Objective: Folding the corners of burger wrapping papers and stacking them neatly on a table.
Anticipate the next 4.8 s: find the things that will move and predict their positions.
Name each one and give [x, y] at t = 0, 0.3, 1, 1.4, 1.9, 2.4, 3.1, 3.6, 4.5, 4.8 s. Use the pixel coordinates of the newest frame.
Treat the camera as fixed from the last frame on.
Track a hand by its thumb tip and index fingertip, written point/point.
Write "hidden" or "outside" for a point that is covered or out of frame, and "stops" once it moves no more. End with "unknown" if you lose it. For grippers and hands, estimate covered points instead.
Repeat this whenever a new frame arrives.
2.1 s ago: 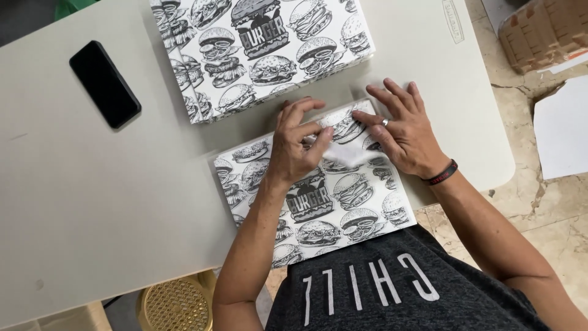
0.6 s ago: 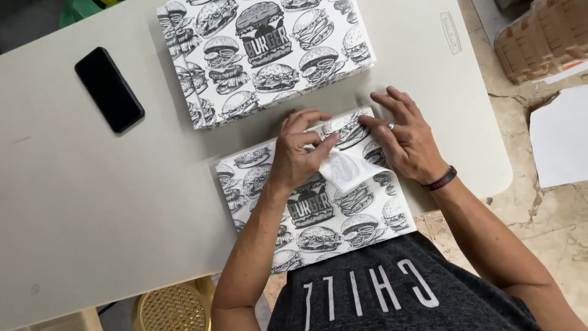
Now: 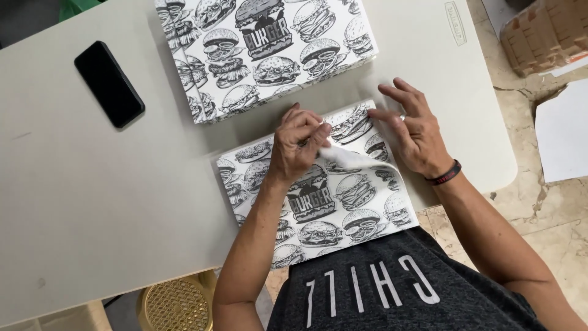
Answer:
left hand: [331, 129]/[326, 144] [337, 129]/[322, 144] [338, 127]/[324, 145] [332, 130]/[324, 125] [340, 131]/[320, 146] [338, 131]/[326, 148] [336, 130]/[325, 128] [337, 130]/[323, 136] [333, 129]/[324, 128] [339, 129]/[323, 144]
right hand: [394, 117]/[368, 112] [381, 123]/[362, 114] [382, 122]/[363, 113] [396, 116]/[370, 109] [378, 125]/[358, 116] [387, 120]/[363, 115] [395, 116]/[368, 110] [385, 123]/[360, 115] [397, 117]/[368, 112] [382, 121]/[362, 113]

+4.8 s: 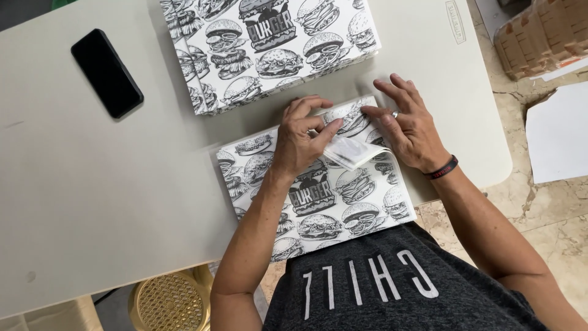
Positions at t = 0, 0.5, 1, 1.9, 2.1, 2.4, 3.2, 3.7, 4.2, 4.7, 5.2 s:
left hand: [341, 123]/[324, 138] [332, 118]/[324, 139] [338, 124]/[323, 128] [340, 127]/[329, 120] [343, 133]/[336, 123] [340, 132]/[336, 128] [330, 143]/[332, 147] [335, 122]/[337, 117] [335, 126]/[324, 146] [339, 134]/[332, 110] [344, 127]/[323, 138]
right hand: [384, 115]/[363, 108] [392, 111]/[367, 108] [391, 114]/[366, 106] [401, 109]/[374, 102] [398, 111]/[372, 104] [386, 132]/[373, 118] [372, 133]/[373, 136] [364, 140]/[374, 147] [377, 120]/[365, 106] [384, 121]/[359, 108] [381, 115]/[364, 106]

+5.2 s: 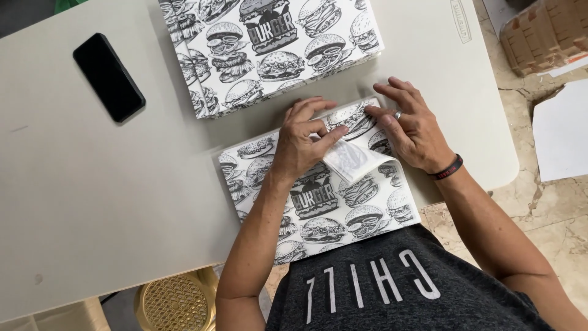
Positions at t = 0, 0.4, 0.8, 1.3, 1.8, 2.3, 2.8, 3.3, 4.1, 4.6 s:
left hand: [346, 130]/[325, 141] [341, 132]/[326, 129] [344, 126]/[326, 141] [338, 128]/[330, 142] [344, 130]/[326, 136] [343, 127]/[327, 141] [340, 140]/[334, 134] [342, 128]/[327, 138] [341, 129]/[328, 130] [340, 125]/[325, 138]
right hand: [384, 118]/[366, 108] [398, 112]/[370, 105] [385, 117]/[365, 109] [397, 112]/[370, 110] [387, 124]/[363, 114] [384, 121]/[363, 113] [391, 114]/[369, 109] [393, 119]/[366, 109] [397, 115]/[367, 107] [385, 117]/[361, 111]

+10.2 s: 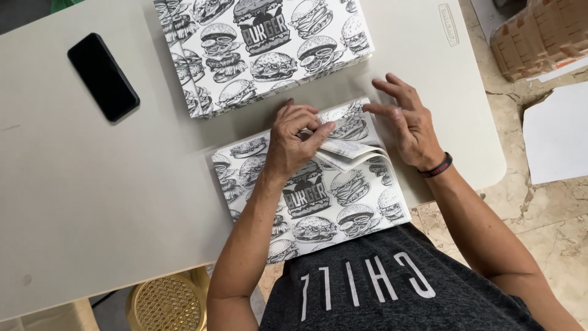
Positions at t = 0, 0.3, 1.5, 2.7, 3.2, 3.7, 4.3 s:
right hand: [393, 109]/[366, 107] [377, 115]/[356, 111] [384, 110]/[360, 109] [386, 113]/[361, 103] [374, 117]/[354, 112] [383, 110]/[357, 108] [385, 111]/[359, 110]

